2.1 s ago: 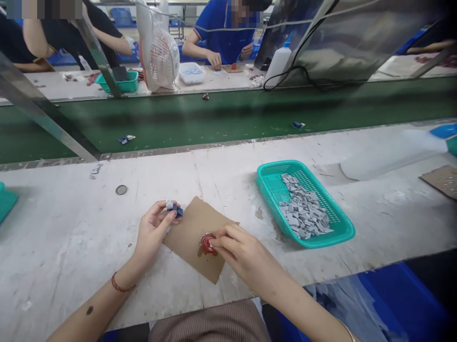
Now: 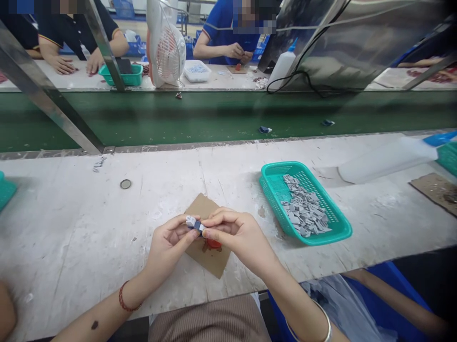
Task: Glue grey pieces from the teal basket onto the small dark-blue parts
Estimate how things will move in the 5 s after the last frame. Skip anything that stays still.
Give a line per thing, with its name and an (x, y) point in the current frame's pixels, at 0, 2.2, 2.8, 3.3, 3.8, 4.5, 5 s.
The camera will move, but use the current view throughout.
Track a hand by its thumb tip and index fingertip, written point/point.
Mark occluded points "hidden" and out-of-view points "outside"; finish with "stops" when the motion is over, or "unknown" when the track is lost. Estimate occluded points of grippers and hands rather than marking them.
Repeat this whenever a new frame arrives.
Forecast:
small dark-blue part with grey tip: (194, 224) (155, 132) stops
small dark-blue part with grey tip: (266, 129) (244, 134) (185, 241) (197, 241) (195, 241) (210, 244) (210, 245)
small grey piece: hidden hidden (221, 236) (214, 238) (215, 238) (219, 239) (216, 245)
left hand: (199, 228)/(200, 218) (230, 140)/(232, 137) (183, 240)/(179, 234) (196, 245)/(196, 237) (196, 242)/(197, 233) (211, 245)/(211, 236) (212, 249)/(213, 237)
right hand: (203, 230)/(202, 228) (282, 248)/(267, 238) (227, 239)/(220, 238) (221, 239)/(214, 246) (221, 238)/(215, 246) (221, 239)/(218, 238) (217, 247)/(218, 247)

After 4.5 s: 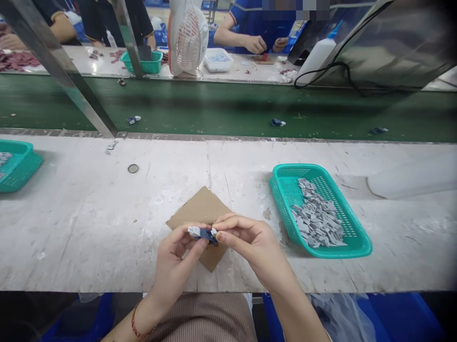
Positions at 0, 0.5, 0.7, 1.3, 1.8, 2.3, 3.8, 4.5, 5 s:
small dark-blue part with grey tip: (202, 234) (202, 235) (204, 233) (191, 184) (219, 108) (116, 119) stops
small dark-blue part with grey tip: (278, 123) (278, 123) (278, 123) (278, 123) (278, 123) (265, 111) (191, 213) (194, 221) (208, 231)
small grey piece: hidden hidden hidden hidden (300, 202) hidden (212, 231) (215, 232) (218, 231)
left hand: (206, 236)/(207, 227) (206, 240)/(209, 229) (208, 239)/(208, 215) (190, 188)/(183, 179) (189, 125)/(186, 122) (235, 123)/(236, 116) (190, 218)/(191, 213) (195, 227)/(197, 220) (211, 234)/(212, 228)
right hand: (215, 231)/(213, 230) (211, 239)/(212, 239) (213, 238)/(213, 236) (315, 205)/(303, 202) (308, 206)/(297, 210) (264, 237)/(252, 234) (219, 232)/(212, 239) (219, 231)/(212, 237) (219, 231)/(218, 228)

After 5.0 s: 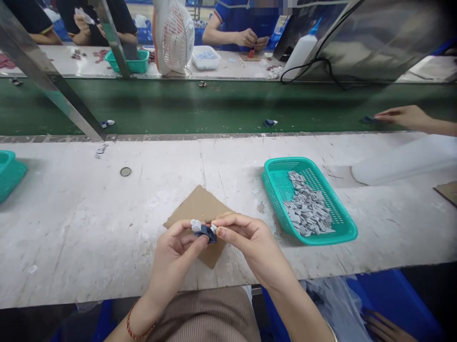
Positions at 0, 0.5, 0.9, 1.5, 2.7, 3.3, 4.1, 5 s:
small dark-blue part with grey tip: (204, 230) (203, 238) (212, 233) (174, 153) (150, 124) stops
small dark-blue part with grey tip: (270, 123) (270, 123) (270, 123) (270, 123) (240, 121) (201, 198) (185, 225) (205, 232)
small grey piece: (214, 229) (210, 238) (207, 238) hidden hidden hidden hidden hidden
left hand: (207, 232)/(208, 226) (206, 237)/(207, 227) (215, 236)/(209, 216) (176, 156)/(169, 150) (223, 129)/(228, 125) (184, 204)/(183, 198) (184, 231)/(186, 223) (206, 235)/(207, 225)
right hand: (215, 228)/(213, 226) (211, 242)/(210, 237) (214, 239)/(212, 237) (293, 202)/(285, 204) (263, 243)/(244, 237) (252, 237)/(243, 232) (217, 234)/(207, 234) (216, 233)/(211, 227)

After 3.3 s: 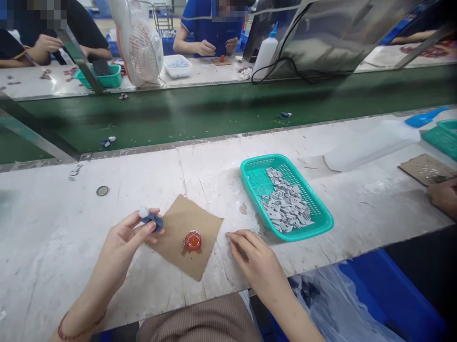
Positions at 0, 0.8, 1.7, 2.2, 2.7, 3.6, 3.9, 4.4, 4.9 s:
small dark-blue part with grey tip: (151, 219) (145, 246) (158, 254) (156, 255) (160, 243) (169, 140) (171, 118) stops
small dark-blue part with grey tip: (286, 115) (286, 115) (286, 115) (286, 115) (286, 115) (286, 115) (252, 104) (284, 101) (158, 222)
small grey piece: hidden (187, 241) (184, 246) (182, 250) (164, 245) hidden hidden hidden hidden
small grey piece: hidden hidden hidden hidden hidden (248, 232) (239, 234) (225, 236) (211, 239)
left hand: (156, 219)/(158, 211) (161, 246)/(165, 237) (180, 249)/(182, 237) (181, 253)/(182, 239) (170, 238)/(169, 223) (173, 131)/(173, 124) (222, 125)/(221, 118) (206, 136)/(213, 136) (159, 221)/(159, 218)
right hand: (234, 241)/(225, 236) (195, 244)/(186, 246) (188, 246)/(182, 240) (184, 252)/(181, 246) (236, 219)/(226, 217) (258, 227)/(257, 237) (254, 241)/(241, 246) (253, 246)/(241, 250) (217, 240)/(210, 240)

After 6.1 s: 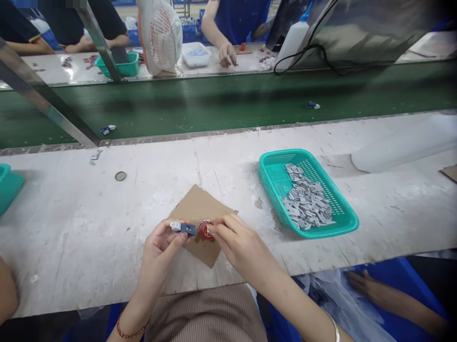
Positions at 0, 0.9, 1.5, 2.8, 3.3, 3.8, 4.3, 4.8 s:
small dark-blue part with grey tip: (184, 228) (198, 231) (190, 224) hidden (125, 129) stops
small dark-blue part with grey tip: (313, 105) (313, 105) (313, 105) (313, 105) (310, 79) (310, 79) (191, 180) (174, 227)
small grey piece: (208, 229) (205, 232) (195, 232) hidden hidden hidden hidden hidden
small grey piece: hidden hidden hidden (292, 192) (271, 203) (248, 214) (224, 227) (207, 226)
left hand: (187, 229)/(186, 223) (202, 233)/(202, 226) (201, 228)/(198, 214) (180, 121)/(175, 114) (257, 115)/(257, 105) (248, 112)/(244, 110) (189, 191)/(182, 185) (177, 228)/(174, 219)
right hand: (211, 231)/(209, 239) (206, 232)/(203, 233) (236, 225)/(227, 220) (300, 195)/(294, 194) unknown

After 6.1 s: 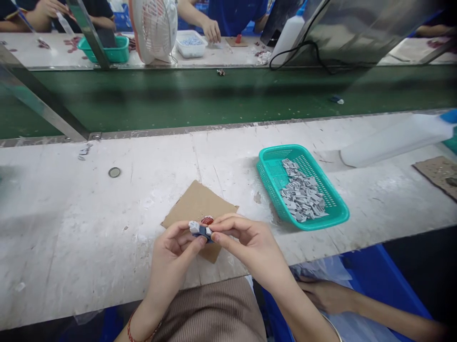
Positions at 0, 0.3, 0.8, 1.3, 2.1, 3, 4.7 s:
small dark-blue part with grey tip: (201, 230) (205, 233) (234, 193) (163, 105) (123, 128) hidden hidden
white glue bottle with blue nozzle: (394, 141) (394, 141) (394, 141) (363, 167) (289, 232) (286, 233) (190, 184)
left hand: (205, 235)/(204, 226) (209, 237)/(210, 220) (200, 199)/(193, 185) (155, 118)/(150, 117) (138, 122)/(134, 117) (134, 122)/(128, 119) (24, 41)/(26, 12)
right hand: (211, 233)/(209, 232) (208, 241)/(216, 239) (337, 207)/(332, 194) unknown

